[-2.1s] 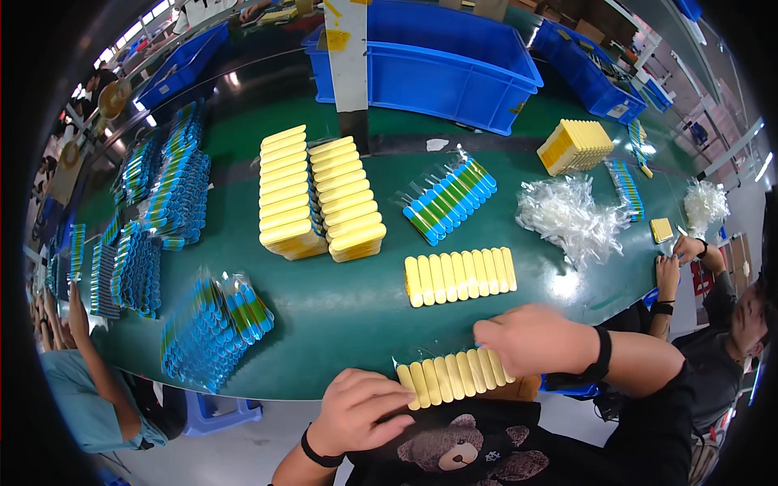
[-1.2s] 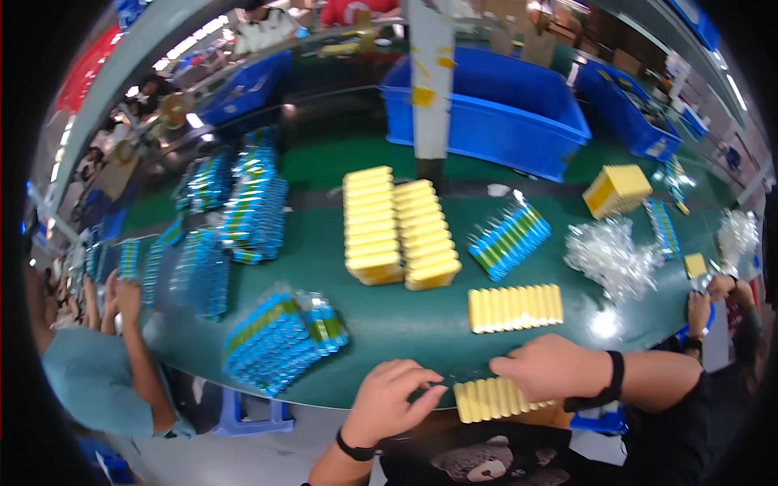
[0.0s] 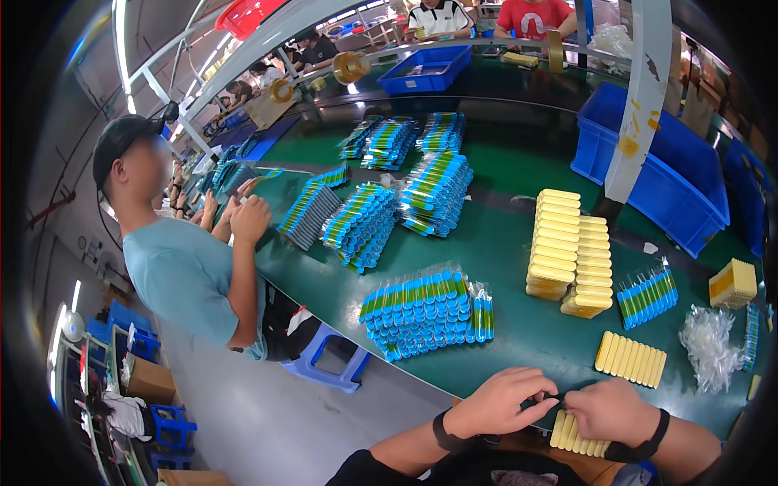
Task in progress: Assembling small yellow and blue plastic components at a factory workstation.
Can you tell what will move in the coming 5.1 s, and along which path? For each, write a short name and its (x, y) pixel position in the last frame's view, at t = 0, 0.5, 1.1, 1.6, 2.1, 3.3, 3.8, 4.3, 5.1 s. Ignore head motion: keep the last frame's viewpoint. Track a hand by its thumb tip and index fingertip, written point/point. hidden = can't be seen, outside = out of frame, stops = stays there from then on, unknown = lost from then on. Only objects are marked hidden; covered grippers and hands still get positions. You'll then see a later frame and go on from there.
strip of yellow and blue plastic pieces: (581, 435) (579, 434) (561, 442) (562, 448) (578, 437) (586, 432) (585, 430) (602, 399) (598, 393)
small blue stick tool: hidden hidden hidden hidden hidden (655, 427) (673, 401) stops
left hand: (550, 402)/(552, 394) (542, 450)/(547, 434) (528, 435)/(540, 433) (529, 436)/(542, 432) (535, 435)/(555, 424) (583, 467)/(611, 430) (543, 436)/(564, 409) (591, 399)/(595, 393) (598, 394)/(594, 385)
right hand: (577, 413)/(575, 412) (572, 411)/(571, 408) (559, 418)/(555, 404) (559, 420)/(555, 408) (607, 432)/(605, 420) (651, 433)/(654, 431) (585, 468)/(610, 432) (609, 409)/(609, 401) (603, 396)/(611, 391)

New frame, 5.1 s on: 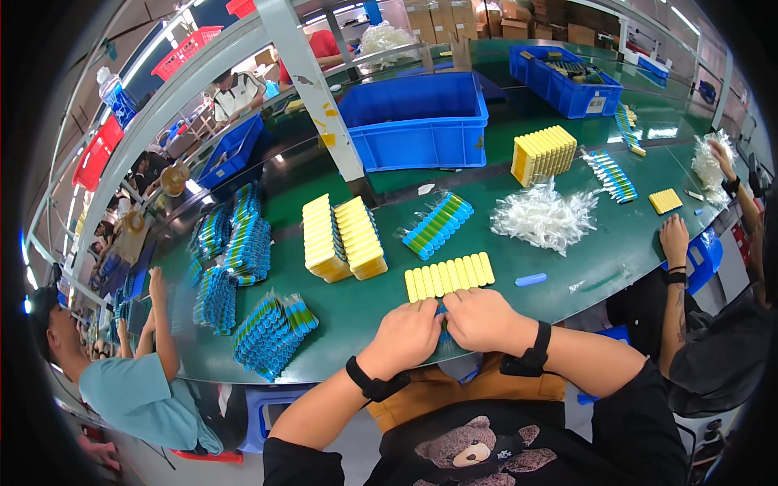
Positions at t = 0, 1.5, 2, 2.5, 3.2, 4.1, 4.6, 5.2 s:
strip of yellow and blue plastic pieces: (441, 318) (449, 353) (455, 370) (459, 301) (447, 278) stops
left hand: (440, 319)/(431, 315) (407, 386)/(407, 376) (401, 407)/(408, 404) (407, 317)/(405, 311) (422, 320)/(419, 271) (421, 371)/(418, 349) (420, 361)/(414, 357) (424, 369)/(417, 351)
right hand: (451, 318)/(456, 310) (500, 362)/(494, 357) (515, 387)/(507, 376) (498, 289)/(494, 284) (487, 305)/(472, 257) (490, 294)/(480, 253) (491, 287)/(483, 257) (494, 289)/(485, 262)

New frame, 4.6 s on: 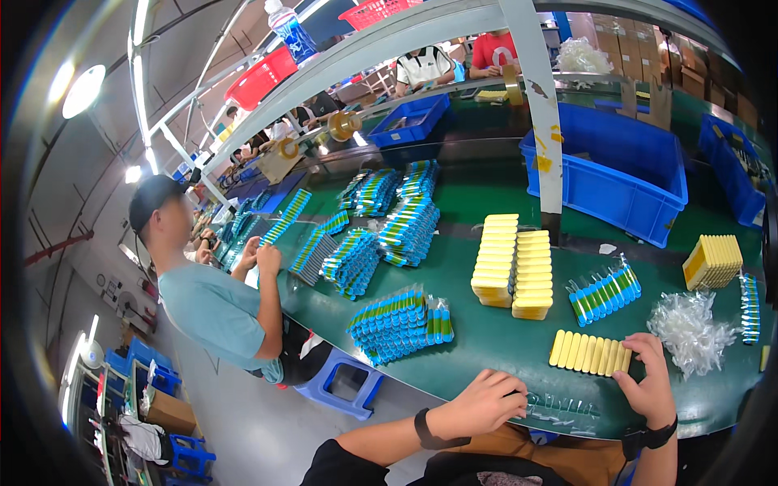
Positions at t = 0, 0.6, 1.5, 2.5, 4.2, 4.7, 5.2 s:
pile of clear plastic scraps: (690, 330) (690, 330) (690, 330) (690, 330) (686, 325) (681, 323) (675, 321)
left hand: (521, 415)/(519, 410) (518, 424)/(524, 406) (523, 404)/(524, 389) (528, 395)/(525, 392) (504, 394)/(505, 386) stops
right hand: (618, 381)/(628, 349) (620, 383)/(628, 355) (619, 382)/(627, 357) (575, 400)/(584, 377) (667, 354)/(690, 325) (660, 353)/(690, 304) (670, 348)/(687, 322)

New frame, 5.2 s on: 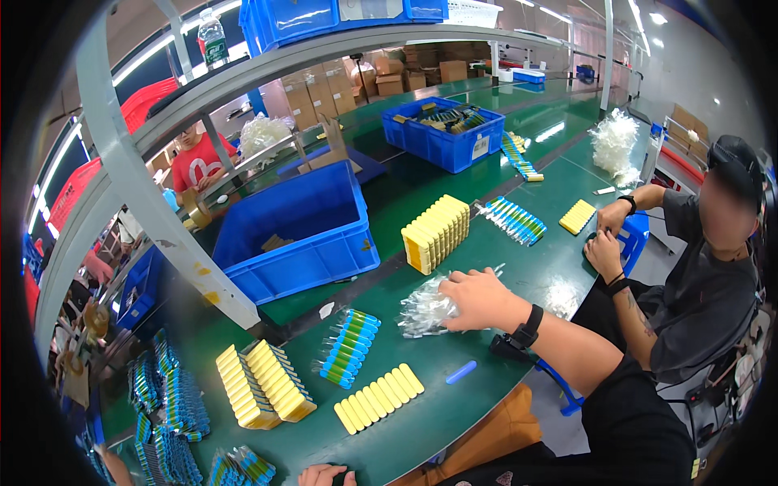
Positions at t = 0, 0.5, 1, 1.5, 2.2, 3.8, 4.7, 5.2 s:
left hand: (351, 475)/(345, 469) (353, 475)/(345, 469) (347, 475)/(342, 470) (346, 472)/(341, 470) (345, 472)/(341, 469) (345, 471)/(340, 468) outside (186, 475)/(174, 464)
right hand: (450, 326)/(448, 295) (449, 338)/(441, 284) (450, 327)/(444, 293) (443, 337)/(437, 284) (429, 315)/(436, 277) (429, 330)/(437, 282) (430, 331)/(436, 283) (442, 332)/(446, 283)

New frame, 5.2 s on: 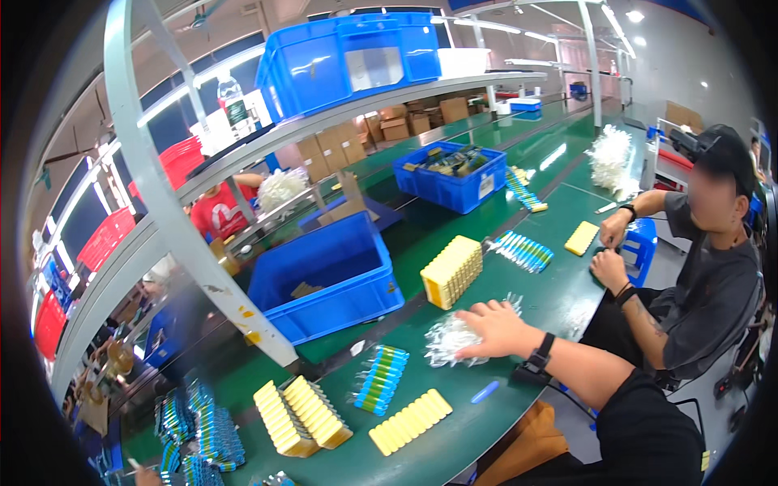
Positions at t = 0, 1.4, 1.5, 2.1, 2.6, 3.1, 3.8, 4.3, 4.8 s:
left hand: outside (406, 451)/(394, 418) (404, 453)/(390, 421) (409, 451)/(395, 417) (413, 459)/(389, 424) unknown
right hand: (461, 357)/(462, 314) (444, 428)/(408, 403) (442, 427)/(407, 405) (447, 419)/(408, 401) (442, 414)/(402, 397) outside outside outside outside

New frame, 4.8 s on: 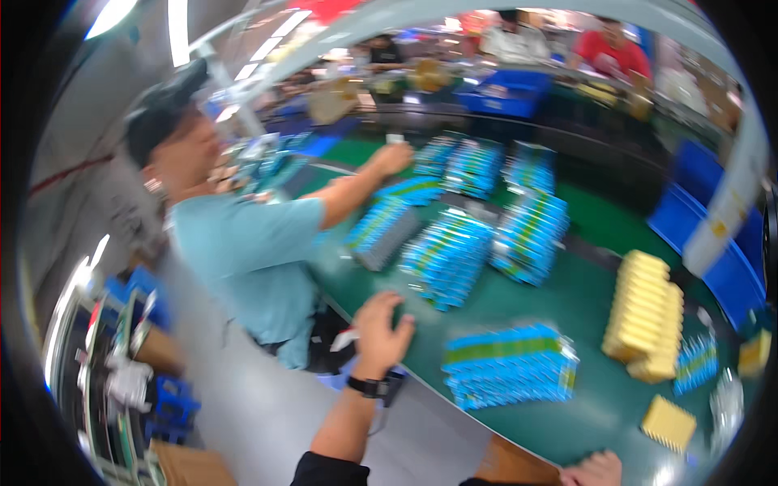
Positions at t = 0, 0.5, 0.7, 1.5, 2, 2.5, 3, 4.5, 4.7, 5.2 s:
strip of yellow and blue plastic pieces: (501, 346) (501, 346) (501, 346) (444, 242) (559, 426) outside (615, 477) outside outside (619, 485)
left hand: (407, 320)/(397, 301) (421, 332)/(423, 321) (504, 354)/(506, 326) (439, 206)/(436, 209) (537, 396)/(560, 374) (577, 479)/(590, 474) (585, 475)/(606, 470) (583, 485)/(594, 478) (586, 481)/(597, 475) (585, 483)/(600, 474)
right hand: (564, 477)/(565, 472) (543, 481)/(548, 472) (529, 440)/(542, 408) (499, 395)/(517, 350) (565, 465)/(574, 448) outside outside (613, 472)/(619, 459) (612, 474)/(618, 461) (640, 482)/(646, 472)

